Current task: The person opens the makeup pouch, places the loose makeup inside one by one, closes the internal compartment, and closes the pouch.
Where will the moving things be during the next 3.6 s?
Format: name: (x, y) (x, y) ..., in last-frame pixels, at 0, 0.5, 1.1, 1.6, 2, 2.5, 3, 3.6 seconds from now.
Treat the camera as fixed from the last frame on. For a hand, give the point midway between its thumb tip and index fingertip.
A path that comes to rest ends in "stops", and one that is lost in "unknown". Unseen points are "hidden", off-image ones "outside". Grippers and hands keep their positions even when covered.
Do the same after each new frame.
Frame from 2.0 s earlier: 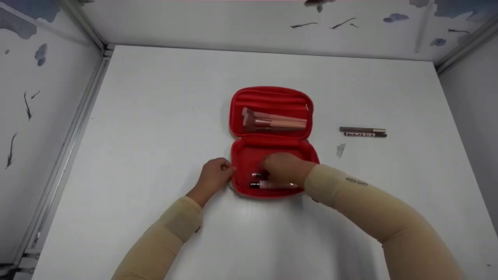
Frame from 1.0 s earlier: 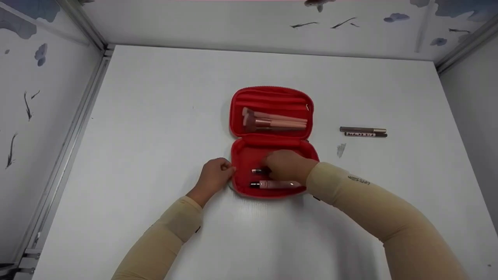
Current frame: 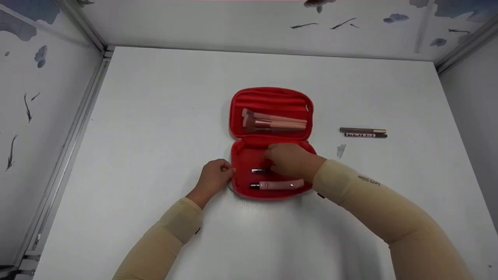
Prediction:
right hand: (273, 170) (287, 151) (319, 138) (339, 138) (351, 140) (356, 141) (358, 139) (356, 143)

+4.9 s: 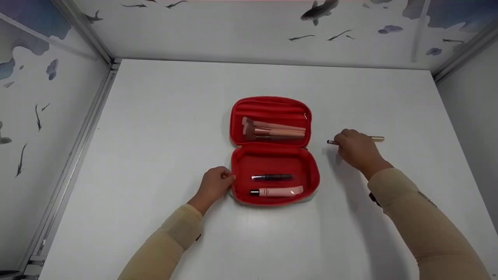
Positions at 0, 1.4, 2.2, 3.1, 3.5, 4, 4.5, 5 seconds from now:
dark brown makeup pencil with white lettering: (348, 144) (295, 158) (280, 166) (273, 168) stops
right hand: (339, 145) (288, 160) (272, 169) (265, 173) (267, 174) (268, 173) (269, 171) (286, 151)

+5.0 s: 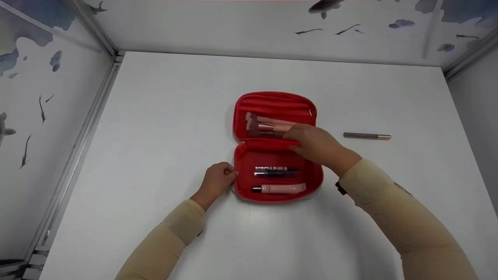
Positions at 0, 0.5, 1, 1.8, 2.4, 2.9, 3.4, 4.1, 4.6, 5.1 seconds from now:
brown makeup pencil with gold end: (367, 136) (367, 136) (367, 136) (366, 135) (364, 136) (364, 136) (364, 136) (364, 136) (361, 136) (352, 136)
right hand: (290, 147) (321, 133) (339, 134) (358, 136) (360, 136) (361, 137) (362, 136) (362, 139) (360, 138) (351, 138)

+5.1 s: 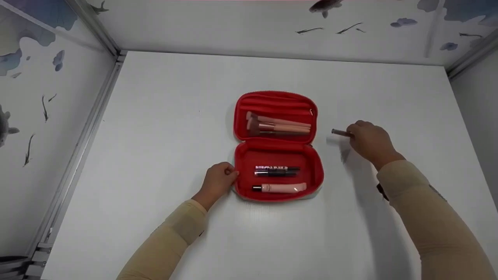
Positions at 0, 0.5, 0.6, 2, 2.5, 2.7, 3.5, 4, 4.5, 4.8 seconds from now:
brown makeup pencil with gold end: (353, 135) (333, 140) (329, 142) (286, 162) (281, 162) stops
right hand: (352, 138) (331, 144) (327, 145) (287, 164) (283, 166) (281, 166) (280, 170) (279, 168) (282, 163) (292, 155)

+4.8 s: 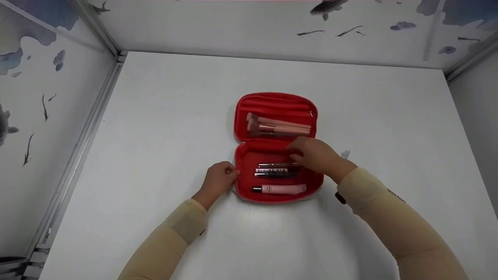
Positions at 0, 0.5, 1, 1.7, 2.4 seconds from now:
left hand: (242, 173) (241, 171) (237, 162) (248, 144) (268, 128)
right hand: (292, 156) (315, 147) (322, 142) (318, 140) (313, 136)

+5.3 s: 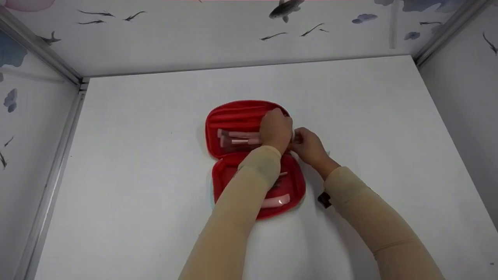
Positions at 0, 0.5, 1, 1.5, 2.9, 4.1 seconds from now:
left hand: (290, 121) (290, 122) (284, 122) (273, 123) (228, 127) (212, 129)

